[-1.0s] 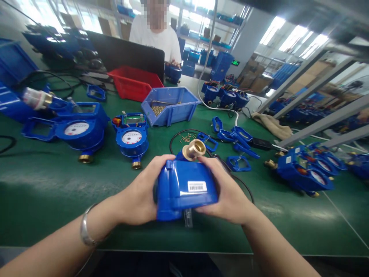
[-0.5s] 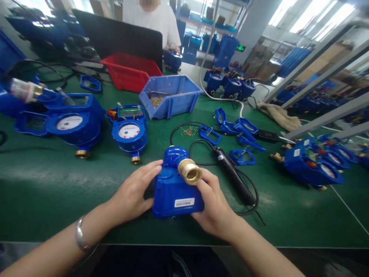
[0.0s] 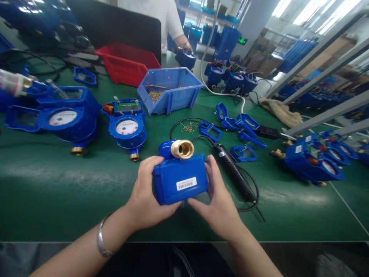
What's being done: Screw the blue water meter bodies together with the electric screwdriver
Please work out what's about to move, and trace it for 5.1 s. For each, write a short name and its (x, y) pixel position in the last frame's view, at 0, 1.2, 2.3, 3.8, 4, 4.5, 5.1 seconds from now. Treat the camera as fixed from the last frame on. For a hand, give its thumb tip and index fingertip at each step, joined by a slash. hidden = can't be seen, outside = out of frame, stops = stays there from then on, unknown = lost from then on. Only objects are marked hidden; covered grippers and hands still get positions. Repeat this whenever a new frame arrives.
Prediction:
left hand: (176, 194)/(164, 159) (188, 195)/(175, 167) (175, 221)/(159, 172) (164, 163)/(170, 165) (159, 155)/(166, 159) (157, 156)/(163, 160) (156, 155)/(162, 160)
right hand: (189, 197)/(205, 157) (204, 183)/(205, 166) (201, 183)/(194, 176) (184, 145)/(172, 142) (185, 127)/(185, 127) (181, 133)/(181, 135) (181, 157)/(180, 161)

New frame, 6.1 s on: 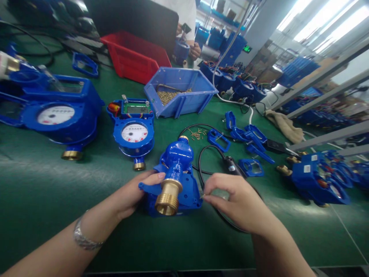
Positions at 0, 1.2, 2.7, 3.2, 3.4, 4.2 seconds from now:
black electric screwdriver: (234, 169) hidden (243, 192) (356, 189) outside (277, 159)
left hand: (168, 172)/(175, 174) (170, 171)/(175, 174) (175, 175)/(180, 179) (188, 191)/(191, 189) (189, 191)/(192, 190) (193, 191)/(186, 184)
right hand: (202, 191)/(204, 193) (202, 145)/(201, 145) (230, 187)/(231, 176) (320, 185)/(326, 166) outside (237, 167)/(248, 155)

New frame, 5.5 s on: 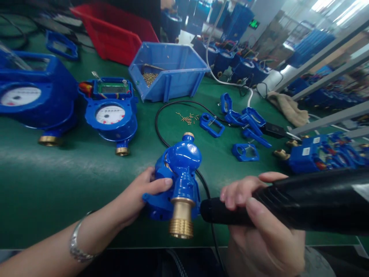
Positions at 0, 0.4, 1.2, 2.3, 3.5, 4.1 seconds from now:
black electric screwdriver: (288, 205) (270, 211) (257, 211) hidden hidden (270, 162)
left hand: (175, 178)/(173, 171) (175, 179)/(169, 171) (170, 176)/(174, 173) (173, 179)/(176, 167) (160, 140)/(163, 139) (184, 109)/(180, 105)
right hand: (248, 193)/(266, 175) (252, 203)/(266, 186) (217, 250)/(207, 185) unknown

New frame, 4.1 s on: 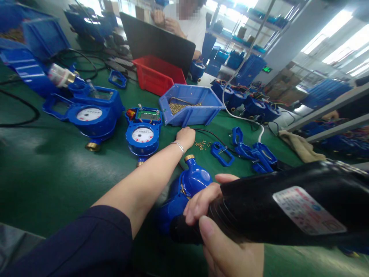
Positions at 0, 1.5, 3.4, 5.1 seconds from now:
black electric screwdriver: (268, 208) (264, 228) (353, 221) (264, 223)
left hand: (199, 137)/(195, 133) (180, 203)/(173, 176) (175, 195)/(167, 184) (243, 223)/(234, 207)
right hand: (202, 211)/(218, 178) (299, 210)/(338, 180) (288, 192)/(301, 196) (238, 208)/(221, 194)

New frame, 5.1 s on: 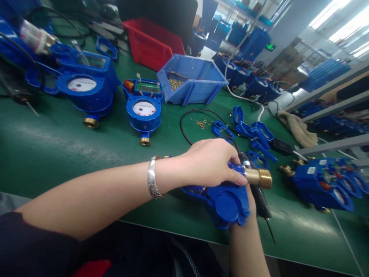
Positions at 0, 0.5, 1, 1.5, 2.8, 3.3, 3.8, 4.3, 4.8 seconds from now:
left hand: (246, 180)/(238, 170) (247, 186)/(239, 182) (217, 148)/(214, 153) (182, 164)/(184, 163) (179, 211)/(197, 180) (186, 208)/(197, 181) (190, 208)/(186, 179) (184, 206)/(187, 177) (190, 185)/(189, 169)

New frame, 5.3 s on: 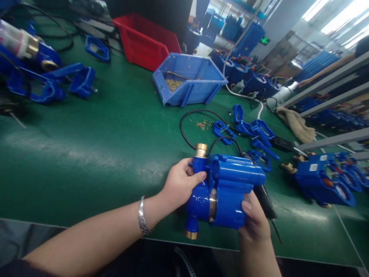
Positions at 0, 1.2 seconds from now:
left hand: (207, 174)/(201, 165) (209, 184)/(205, 165)
right hand: (241, 196)/(232, 170) (233, 208)/(227, 185)

